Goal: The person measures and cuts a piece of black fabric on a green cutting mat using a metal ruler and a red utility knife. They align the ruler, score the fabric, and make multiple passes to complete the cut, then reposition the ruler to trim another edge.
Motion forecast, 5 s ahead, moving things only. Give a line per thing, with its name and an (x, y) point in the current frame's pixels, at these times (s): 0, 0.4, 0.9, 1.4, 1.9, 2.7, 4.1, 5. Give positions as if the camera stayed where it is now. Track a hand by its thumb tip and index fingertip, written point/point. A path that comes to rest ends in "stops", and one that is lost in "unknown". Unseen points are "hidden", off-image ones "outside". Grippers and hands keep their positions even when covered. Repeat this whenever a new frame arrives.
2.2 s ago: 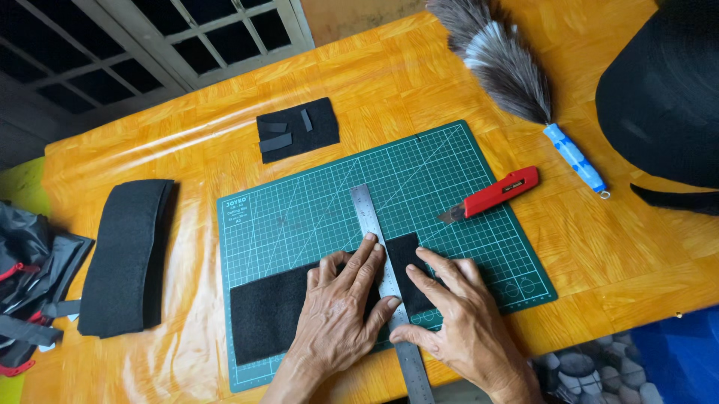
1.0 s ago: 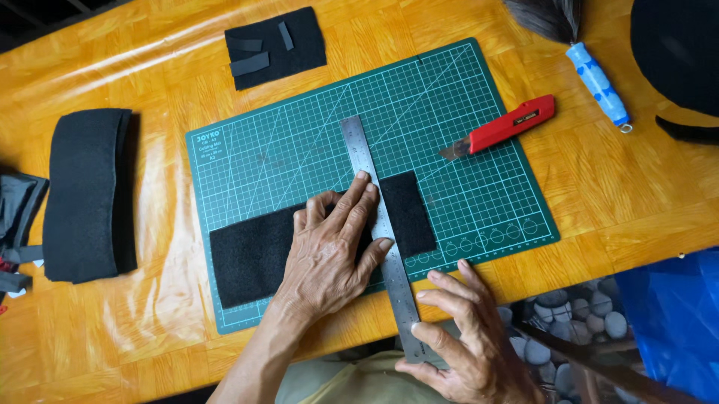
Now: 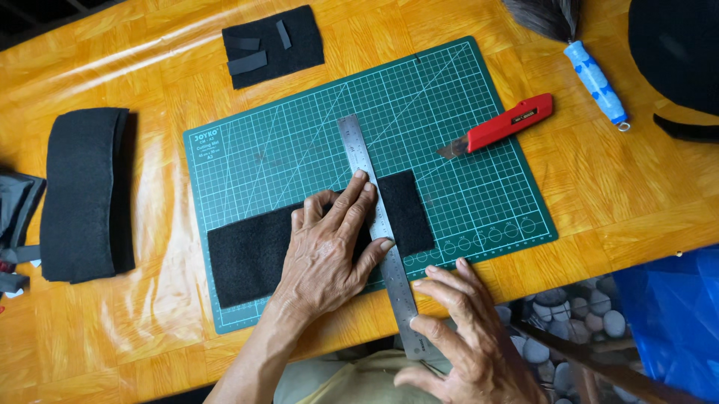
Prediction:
metal ruler: (382, 236) (383, 238) (382, 236) (382, 237) (382, 238) (382, 239) (374, 237) (410, 205)
left hand: (389, 245)/(372, 187) (390, 247)/(373, 188) (390, 247)/(374, 189) (391, 247)/(373, 188) (389, 248)/(371, 188) (390, 248)/(372, 188) (359, 248)/(331, 196) (305, 295)/(285, 241)
right hand: (387, 380)/(413, 325) (396, 325)/(406, 281) (395, 325)/(407, 283) (394, 324)/(407, 285) (393, 325)/(405, 285) (391, 323)/(405, 286) (390, 248)/(374, 205) (426, 240)/(405, 191)

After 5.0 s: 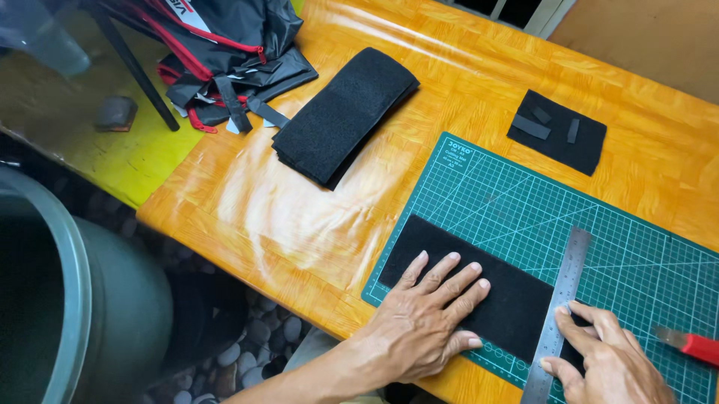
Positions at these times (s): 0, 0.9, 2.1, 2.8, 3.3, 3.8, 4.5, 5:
metal ruler: (555, 328) (568, 325) (570, 328) (567, 334) (531, 329) (564, 341) (550, 347) (558, 354)
left hand: (480, 341)/(488, 284) (474, 299)/(444, 229) (472, 292)/(444, 231) (477, 301)/(450, 233) (489, 292)/(485, 241) (558, 355)/(581, 308) (542, 361)/(565, 315) (531, 356)/(552, 309)
right hand: (547, 367)/(558, 313) (559, 370)/(571, 318) (566, 374)/(578, 317) (557, 370)/(571, 325) (526, 351)/(538, 305) (551, 349)/(563, 317) outside/(656, 393) outside

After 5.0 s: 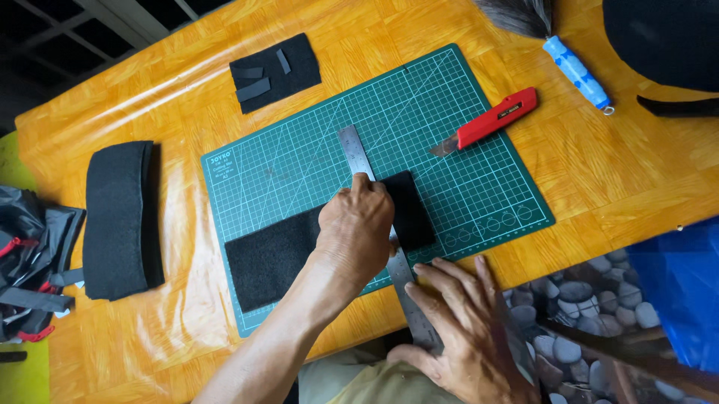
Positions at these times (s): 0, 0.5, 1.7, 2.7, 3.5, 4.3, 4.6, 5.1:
red utility knife: (490, 121) (490, 121) (490, 121) (490, 121) (490, 121) (484, 126) (492, 131) (457, 175)
left hand: (395, 250)/(376, 205) (392, 256)/(370, 202) (397, 255)/(372, 199) (391, 246)/(374, 208) (364, 246)/(373, 222) (370, 241)/(376, 224) (373, 243)/(376, 226) (371, 250)/(378, 225)
right hand: (381, 355)/(408, 289) (392, 354)/(410, 287) (398, 351)/(410, 294) (394, 282)/(380, 260) (389, 280)/(383, 260) (491, 128)/(469, 110) (496, 144)/(488, 108) (445, 191)/(447, 164)

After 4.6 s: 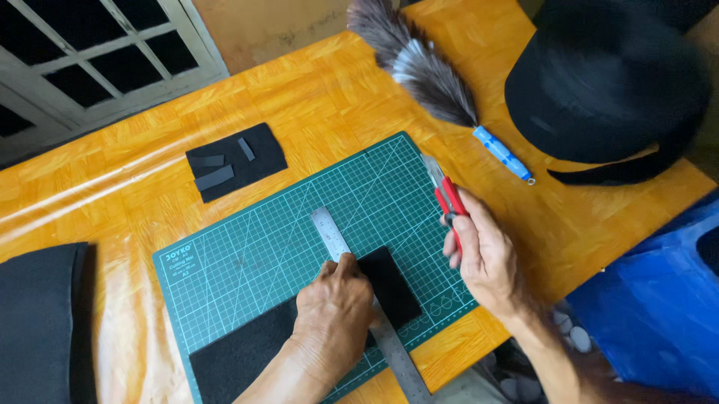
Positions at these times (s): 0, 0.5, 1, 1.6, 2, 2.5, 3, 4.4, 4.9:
red utility knife: (449, 204) (428, 246) (425, 246) (414, 259) (387, 280) (373, 282) (386, 308) (379, 277) (372, 291)
left hand: (355, 322)/(356, 303) (355, 330)/(358, 301) (360, 327)/(359, 306) (372, 319)/(357, 291) (373, 319)/(356, 285) (368, 315)/(360, 285) (380, 314)/(355, 296) (377, 324)/(358, 295) (362, 319)/(358, 296)
right hand: (462, 219)/(447, 188) (427, 265)/(424, 241) (420, 268)/(423, 260) (415, 282)/(418, 241) (390, 312)/(390, 267) (394, 325)/(378, 273) (390, 356)/(391, 306) (391, 319)/(382, 266) (383, 324)/(374, 273)

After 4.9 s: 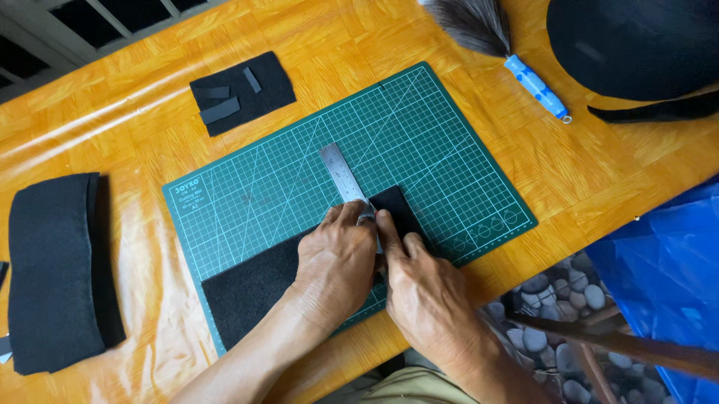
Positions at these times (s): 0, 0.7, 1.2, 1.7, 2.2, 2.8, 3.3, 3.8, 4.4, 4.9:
red utility knife: (382, 230) (416, 284) (430, 261) (382, 218) (396, 250) (425, 299) (454, 286) (397, 216) (380, 215) (391, 248)
metal ruler: (375, 245) (383, 252) (384, 251) (378, 248) (381, 246) (385, 257) (384, 254) (383, 253) stops
left hand: (371, 258)/(368, 235) (386, 264)/(374, 248) (389, 262)/(371, 235) (366, 258)/(369, 231) (384, 259)/(369, 244) (390, 263)/(373, 248) (389, 263)/(375, 242) (381, 259)/(366, 227) (366, 258)/(367, 227) (385, 254)/(367, 237)
right hand: (391, 262)/(384, 210) (426, 335)/(418, 275) (438, 312)/(431, 248) (392, 262)/(384, 206) (415, 303)/(399, 239) (434, 350)/(423, 289) (464, 326)/(450, 262) (402, 258)/(397, 200) (390, 260)/(382, 201) (414, 300)/(393, 237)

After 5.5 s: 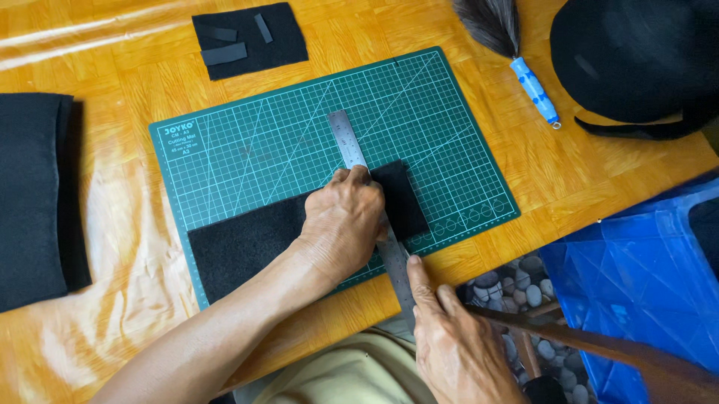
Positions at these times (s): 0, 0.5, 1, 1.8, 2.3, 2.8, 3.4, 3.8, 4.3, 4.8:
red utility knife: (411, 261) (414, 198) (383, 185) (407, 253) (426, 258) (385, 184) (398, 233) (415, 266) (392, 185) (389, 205)
left hand: (379, 232)/(370, 213) (382, 237)/(369, 205) (366, 230)/(366, 207) (377, 235)/(368, 220) (380, 232)/(370, 217) (359, 224)/(368, 201) (381, 232)/(368, 212) (379, 234)/(370, 216) (368, 229)/(363, 205) (361, 224)/(364, 209)
right hand: (418, 316)/(412, 258) (410, 241)/(415, 179) (385, 228)/(385, 175) (420, 309)/(409, 247) (433, 314)/(429, 251) (391, 229)/(388, 172) (409, 285)/(401, 226) (426, 327)/(416, 259) (393, 225)/(393, 172) (390, 244)/(392, 197)

